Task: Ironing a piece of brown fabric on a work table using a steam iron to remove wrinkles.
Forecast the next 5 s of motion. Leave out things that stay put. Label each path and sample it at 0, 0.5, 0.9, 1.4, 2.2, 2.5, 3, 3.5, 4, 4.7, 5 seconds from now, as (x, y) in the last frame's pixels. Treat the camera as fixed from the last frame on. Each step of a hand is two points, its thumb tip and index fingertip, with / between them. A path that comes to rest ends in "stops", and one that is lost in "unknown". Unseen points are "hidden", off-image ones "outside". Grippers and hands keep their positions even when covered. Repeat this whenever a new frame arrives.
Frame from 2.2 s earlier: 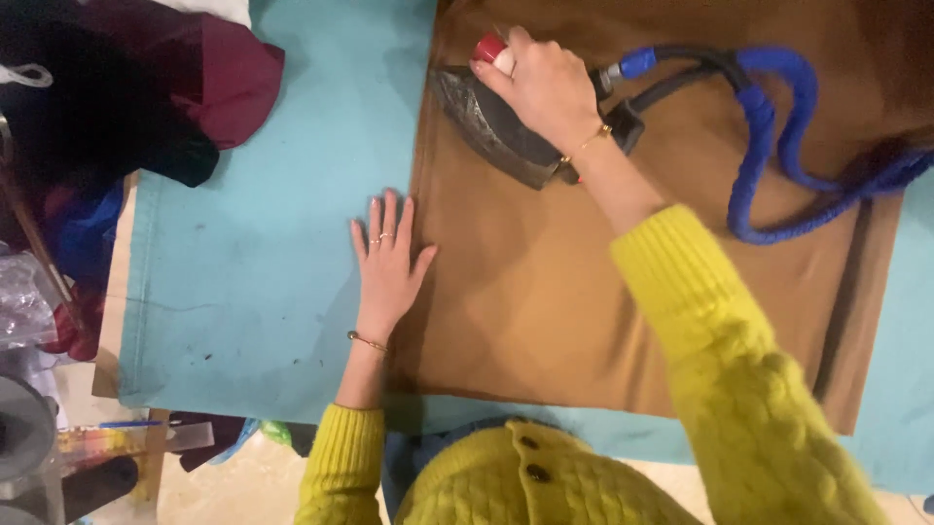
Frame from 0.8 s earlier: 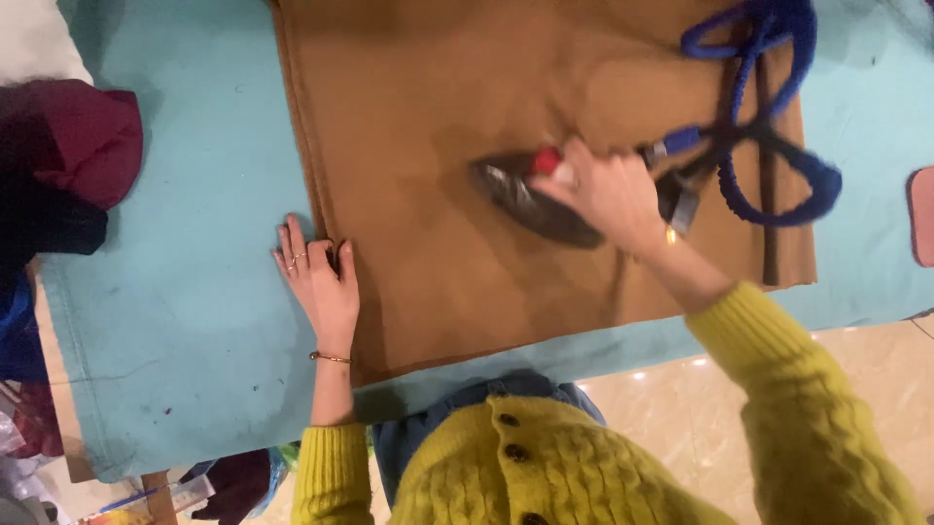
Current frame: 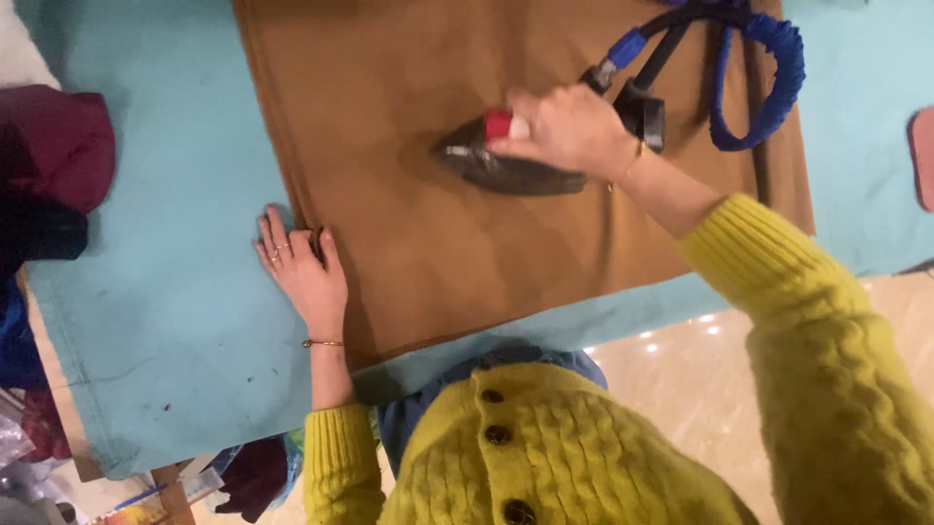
steam iron with red handle and blue hose: (525, 153) (577, 268) (570, 272) (503, 295) (512, 297) (512, 297) (512, 297) (512, 297) (517, 301) (731, 157) (685, 144)
brown fabric: (518, 153) (518, 153) (518, 153) (518, 153) (518, 153) (519, 141) (495, 138) (559, 140) (559, 140) (540, 137) (548, 143)
left hand: (321, 232)/(316, 241) (329, 227)/(313, 231) (330, 229)/(314, 232) (323, 226)/(318, 236) (328, 229)/(307, 229) (315, 236)/(286, 227) (480, 188)/(454, 152) (413, 229)/(390, 198) (367, 282)/(342, 252) (322, 268)/(321, 273) (305, 291)/(303, 297)
right hand: (488, 149)/(525, 113) (543, 306)/(568, 265) (544, 311)/(567, 266) (469, 335)/(491, 290) (640, 217)/(645, 203) (767, 137)/(779, 126) (813, 88)/(802, 40) (773, 149)/(757, 123) (506, 347)/(500, 309) (735, 127)/(758, 132) (675, 107)/(696, 105)

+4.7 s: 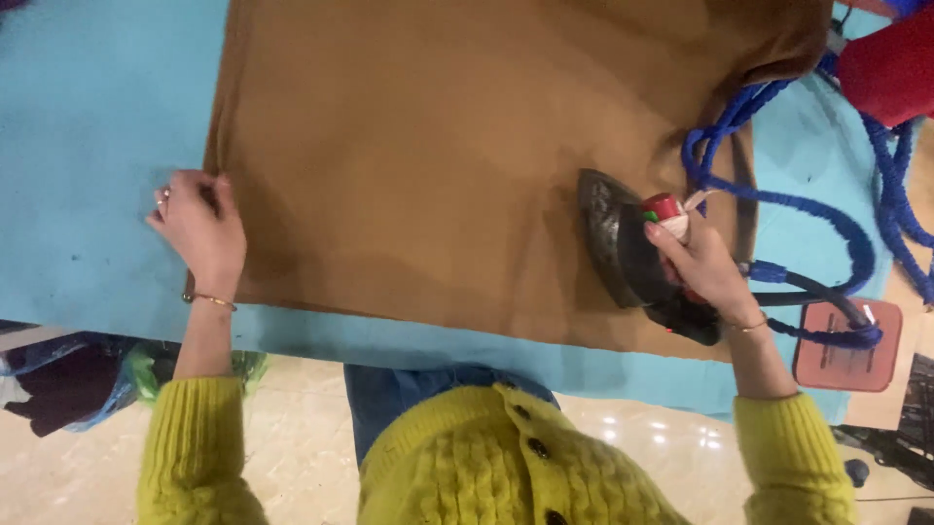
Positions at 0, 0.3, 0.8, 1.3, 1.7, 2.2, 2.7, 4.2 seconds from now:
steam iron with red handle and blue hose: (642, 255) (611, 227) (611, 199) (603, 236) (577, 277) (575, 279) (584, 308) (534, 293)
brown fabric: (489, 160) (487, 168) (481, 178) (484, 186) (484, 188) (479, 201) (473, 211) (461, 197)
left hand: (218, 181)/(214, 187) (183, 193)/(178, 198) (177, 199)/(166, 189) (215, 216)/(197, 236) (211, 205)/(202, 223) (232, 148)/(212, 150) (225, 140)/(206, 139) (221, 63)/(204, 50)
right hand: (651, 225)/(668, 240) (610, 185)/(630, 194) (593, 179)/(644, 166) (582, 241)/(623, 200) (544, 290)/(595, 275) (548, 296)/(589, 269) (556, 322)/(595, 301) (490, 313)/(534, 285)

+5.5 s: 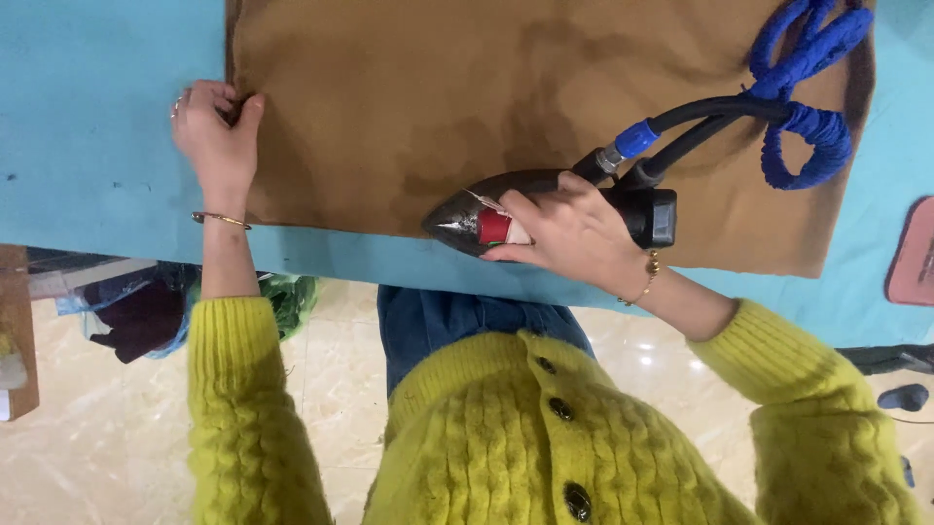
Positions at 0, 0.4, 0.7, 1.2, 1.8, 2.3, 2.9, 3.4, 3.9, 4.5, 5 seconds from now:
steam iron with red handle and blue hose: (533, 216) (605, 199) (746, 207) (744, 221) (744, 221) (744, 221) (744, 221) (744, 221) (744, 221) (739, 208) (796, 85)
brown fabric: (533, 117) (510, 92) (510, 92) (510, 92) (510, 92) (560, 59) (570, 34) (539, 29) stops
left hand: (256, 99)/(233, 101) (250, 99)/(229, 97) (344, 107)/(302, 60) (480, 78)/(462, 26) outside outside outside outside outside (525, 180)/(523, 122) (525, 180)/(524, 123)
right hand: (482, 258)/(522, 210) (573, 225)/(597, 178) (739, 195)/(778, 148) (751, 108)/(763, 81) (913, 99)/(914, 107) outside outside (676, 14)/outside outside (742, 213)/(783, 189) (864, 7)/(897, 34)

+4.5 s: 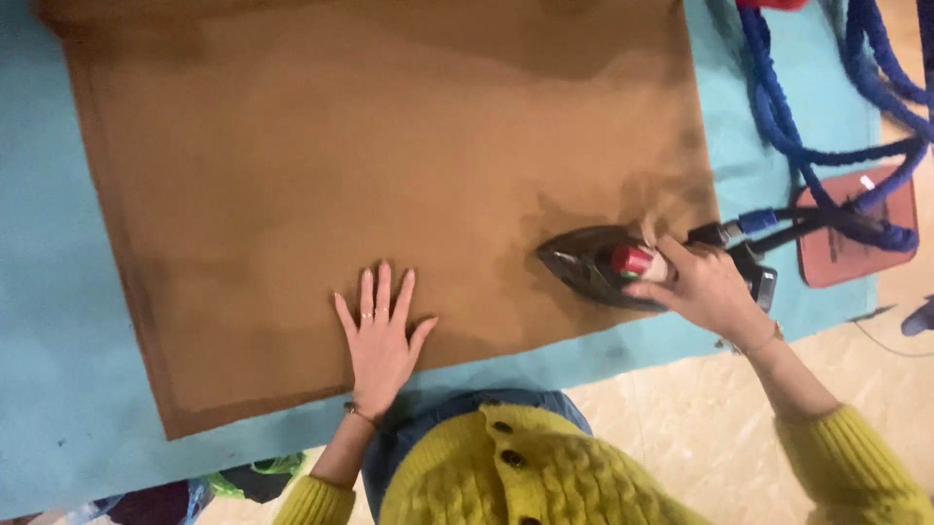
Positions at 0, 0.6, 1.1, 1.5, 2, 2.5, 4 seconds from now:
steam iron with red handle and blue hose: (635, 270) (645, 145) (646, 192) (647, 233) (659, 263) (621, 258) (595, 240)
left hand: (432, 317)/(410, 271) (432, 315)/(411, 272) (519, 332)/(512, 285) (519, 331)/(514, 285) (529, 358)/(518, 296) (553, 350)/(544, 321) (570, 358)/(566, 353)
right hand: (628, 288)/(656, 255) (661, 84)/(700, 94) unknown

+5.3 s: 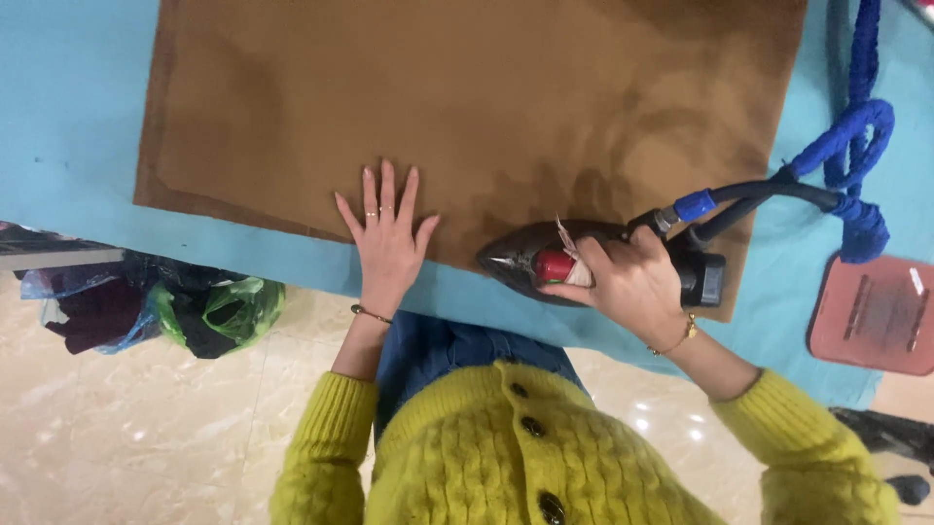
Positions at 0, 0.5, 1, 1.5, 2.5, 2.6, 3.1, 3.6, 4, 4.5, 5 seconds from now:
steam iron with red handle and blue hose: (581, 264) (571, 150) (569, 12) (572, 7) (660, 207) (673, 181) (720, 45) (692, 123) (682, 255) (704, 178) (735, 101)
left hand: (437, 212)/(416, 168) (481, 217)/(456, 166) (501, 222)/(482, 171) (501, 221)/(482, 170) (520, 229)/(510, 176) (525, 229)/(519, 176) (525, 230)/(517, 178) (522, 229)/(515, 179) (541, 253)/(553, 202) stops
right hand: (547, 287)/(589, 255) (534, 136)/(587, 116) outside outside (627, 210)/(680, 192) (643, 175)/(699, 166) outside (693, 61)/(738, 68) (680, 208)/(728, 211) (749, 120)/(767, 145) (800, 19)/(803, 48)

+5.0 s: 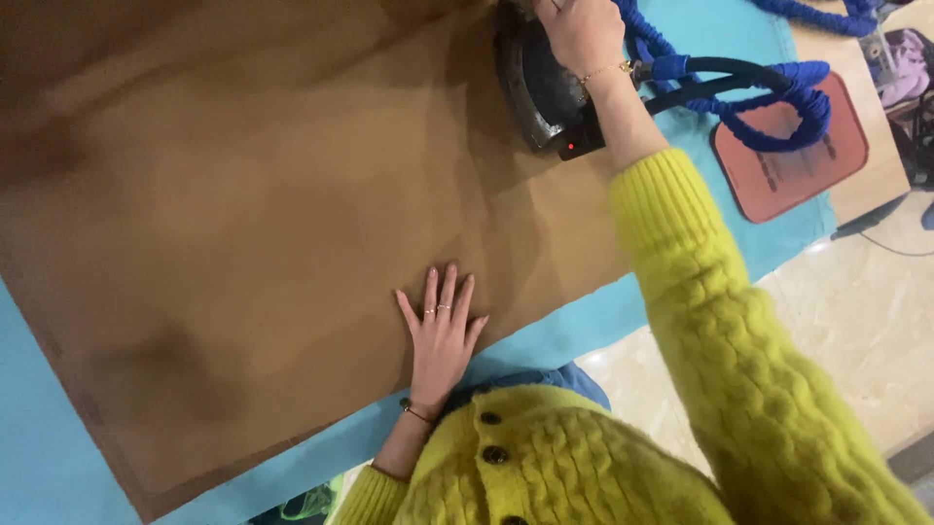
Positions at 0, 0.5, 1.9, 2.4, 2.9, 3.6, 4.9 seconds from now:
steam iron with red handle and blue hose: (546, 80) (581, 201) (564, 286) (493, 331) (492, 333) (596, 278) (787, 167)
brown fabric: (299, 207) (299, 207) (299, 207) (299, 207) (299, 207) (299, 207) (356, 264)
left hand: (485, 316)/(471, 277) (490, 318)/(474, 275) (422, 324)/(385, 294) (328, 350)/(276, 341) (329, 347)/(279, 339) (327, 350)/(279, 341) (145, 437)/(139, 454)
right hand: outside/(563, 8) (565, 149)/(603, 154) (551, 324)/(555, 282) (480, 376)/(484, 332) (491, 377)/(482, 329) (610, 271)/(599, 241) (617, 171)/(617, 167)

